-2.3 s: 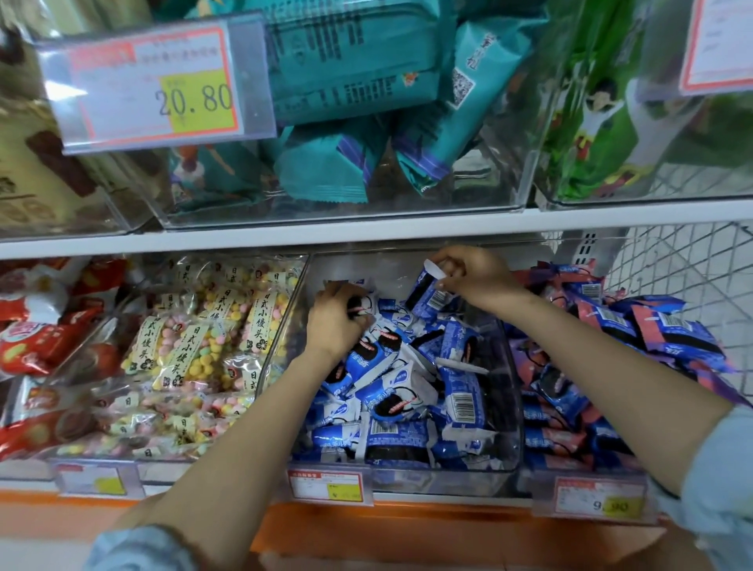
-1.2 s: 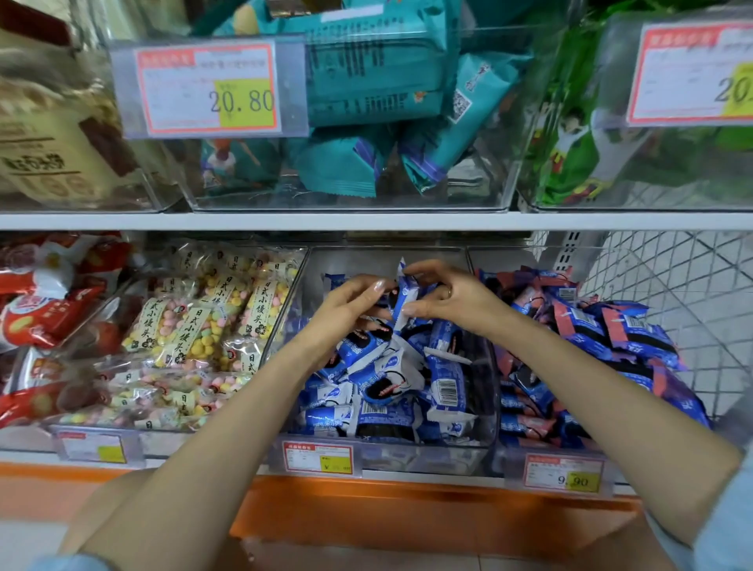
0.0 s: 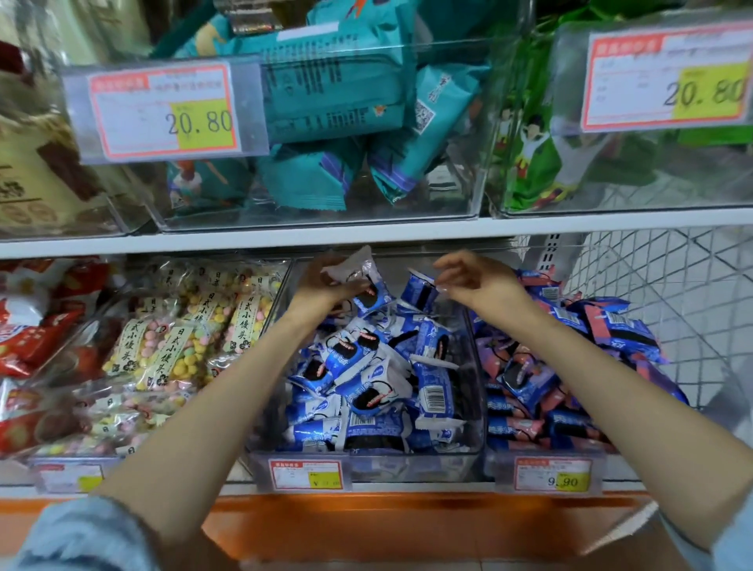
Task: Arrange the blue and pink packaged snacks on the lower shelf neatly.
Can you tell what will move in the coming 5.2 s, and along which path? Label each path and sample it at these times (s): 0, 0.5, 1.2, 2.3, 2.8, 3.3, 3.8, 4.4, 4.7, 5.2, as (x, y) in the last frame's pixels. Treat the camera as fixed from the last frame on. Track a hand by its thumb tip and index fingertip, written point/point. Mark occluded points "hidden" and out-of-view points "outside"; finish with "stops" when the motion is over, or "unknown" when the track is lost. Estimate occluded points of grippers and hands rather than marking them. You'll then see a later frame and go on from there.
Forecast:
blue and white cookie packet: (364, 281) (385, 291) hidden hidden hidden hidden hidden (375, 299) stops
blue and white cookie packet: (419, 291) (419, 291) (430, 286) (410, 303) (430, 294) (417, 297) stops
left hand: (373, 285)/(351, 264) (386, 297)/(380, 283) (410, 292)/(421, 257) (399, 321)/(404, 295) (421, 301)/(425, 279) (380, 302)/(401, 285) (406, 294)/(407, 278) (433, 350)/(426, 339) (377, 322)/(371, 306) (355, 341)/(330, 331)
right hand: (442, 290)/(435, 269) (475, 321)/(471, 295) (459, 322)/(451, 301) (458, 322)/(453, 307) (458, 322)/(451, 307) (458, 323)/(451, 307) (458, 322)/(452, 307) (458, 323)/(452, 306) (460, 320)/(452, 306) (446, 308)/(439, 293)

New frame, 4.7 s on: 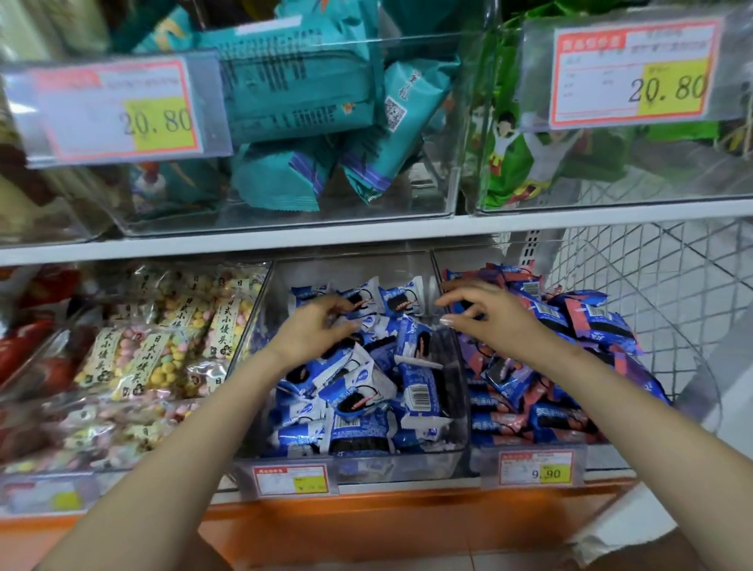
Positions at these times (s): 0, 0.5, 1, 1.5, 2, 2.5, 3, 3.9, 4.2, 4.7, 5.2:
blue and white cookie packet: (415, 341) (415, 341) (413, 344) (411, 347) (377, 314) hidden hidden hidden hidden hidden hidden
blue and white cookie packet: hidden hidden hidden hidden hidden (352, 338) (352, 338) (349, 337) (347, 334) (360, 334) (362, 311)
left hand: (359, 322)/(353, 306) (338, 342)/(314, 332) (339, 357)/(318, 326) (322, 357)/(303, 339) (309, 412)/(325, 385) (356, 399)/(350, 362) (348, 379)/(350, 353) (330, 353)/(326, 329) (332, 366)/(318, 342) (329, 373)/(319, 360) (329, 346)/(323, 330)
right hand: (443, 318)/(434, 304) (428, 307)/(421, 291) (378, 356)/(358, 333) (384, 355)/(372, 335) (373, 310)/(380, 293) (382, 417)/(378, 389) (387, 348)/(376, 329) (356, 336)/(337, 314) (350, 342)/(330, 319) (371, 343)/(364, 328) (373, 319)/(367, 302)

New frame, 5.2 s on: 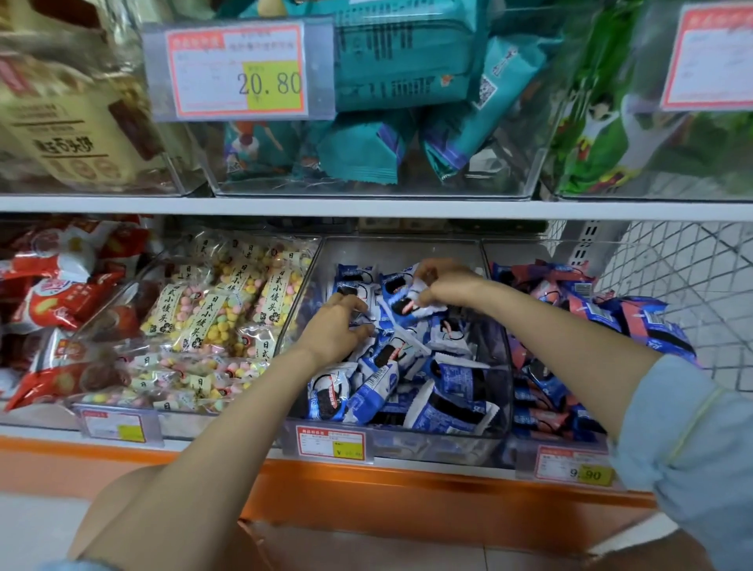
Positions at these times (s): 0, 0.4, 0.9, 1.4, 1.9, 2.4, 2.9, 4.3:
blue and white cookie packet: (407, 294) (403, 290) (399, 284) (399, 284) (401, 284) (406, 279) stops
blue and white cookie packet: (452, 333) (452, 333) (452, 333) (452, 333) (452, 333) (452, 333) (451, 328) (451, 297)
left hand: (372, 324)/(366, 308) (377, 325)/(375, 304) (389, 321)/(386, 296) (385, 316)/(393, 291) (390, 318)/(395, 294) (434, 329)/(425, 309) (445, 346)/(442, 310) (449, 298)/(436, 277)
right hand: (417, 303)/(412, 286) (411, 295)/(417, 285) (411, 279)/(417, 280) (405, 279)/(397, 264) (413, 291)/(408, 261) (469, 287)/(461, 259) (489, 294)/(474, 273) (488, 293)/(475, 279)

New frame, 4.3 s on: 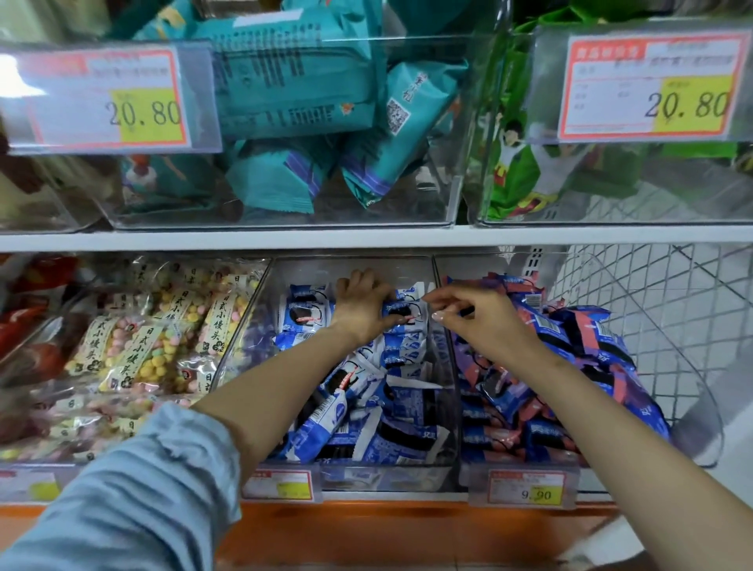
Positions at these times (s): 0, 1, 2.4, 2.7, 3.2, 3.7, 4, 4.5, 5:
blue and white cookie packet: (406, 313) (405, 316) (396, 325) (408, 331) (409, 330) (405, 339) stops
blue and white cookie packet: (412, 398) (412, 398) (412, 398) (412, 398) (412, 398) (412, 398) (412, 397) (380, 317) (378, 326)
left hand: (404, 315)/(391, 293) (401, 328)/(400, 299) (394, 348)/(389, 298) (403, 342)/(400, 317) (409, 347)/(399, 319) (384, 373)/(388, 352) (414, 399)/(420, 378) (357, 332)/(361, 305) (361, 332)/(366, 306)
right hand: (437, 311)/(424, 297) (439, 313)/(424, 297) (434, 323)/(423, 308) (436, 322)/(423, 308) (435, 321)/(423, 308) (434, 323)/(422, 310) (435, 324)/(423, 310) (384, 342)/(385, 313) (421, 319)/(383, 295)

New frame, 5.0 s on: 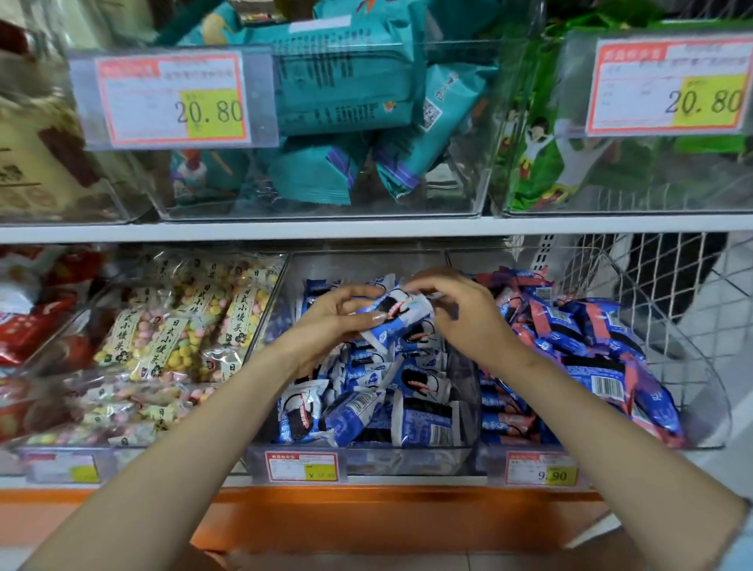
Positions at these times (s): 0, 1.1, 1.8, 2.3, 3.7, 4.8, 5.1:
blue and white cookie packet: (398, 317) (369, 324) hidden hidden (364, 324) (364, 324) hidden
left hand: (381, 322)/(386, 297) (366, 324)/(366, 303) (412, 349)/(409, 305) (412, 339)/(406, 302) (343, 381)/(332, 340) (281, 318)/(285, 304) (278, 323)/(278, 309)
right hand: (438, 309)/(403, 287) (452, 295)/(444, 280) (455, 296)/(446, 283) (456, 298)/(446, 283) (442, 299)/(430, 292) (376, 315)/(364, 313) (328, 342)/(330, 327)

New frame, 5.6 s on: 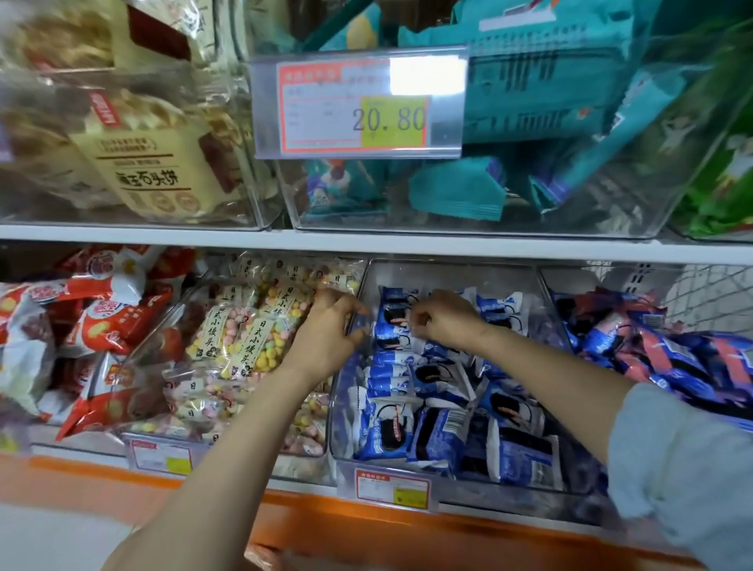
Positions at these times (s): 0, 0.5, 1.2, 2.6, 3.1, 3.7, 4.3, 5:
blue and white cookie packet: (454, 303) (454, 303) (454, 303) (441, 301) (435, 302) (452, 310) (454, 304) (454, 304)
left hand: (369, 327)/(367, 310) (363, 323)/(369, 306) (415, 341)/(417, 327) (412, 368)/(413, 335) (402, 374)/(416, 329) (411, 370)/(417, 324) (428, 373)/(439, 335) (435, 377)/(438, 351)
right hand: (413, 328)/(410, 329) (394, 342)/(387, 334) (434, 372)/(426, 358) (428, 302)/(421, 297) (423, 301)/(414, 300) (444, 309)/(443, 300) (460, 347)/(464, 321) (474, 350)/(470, 336)

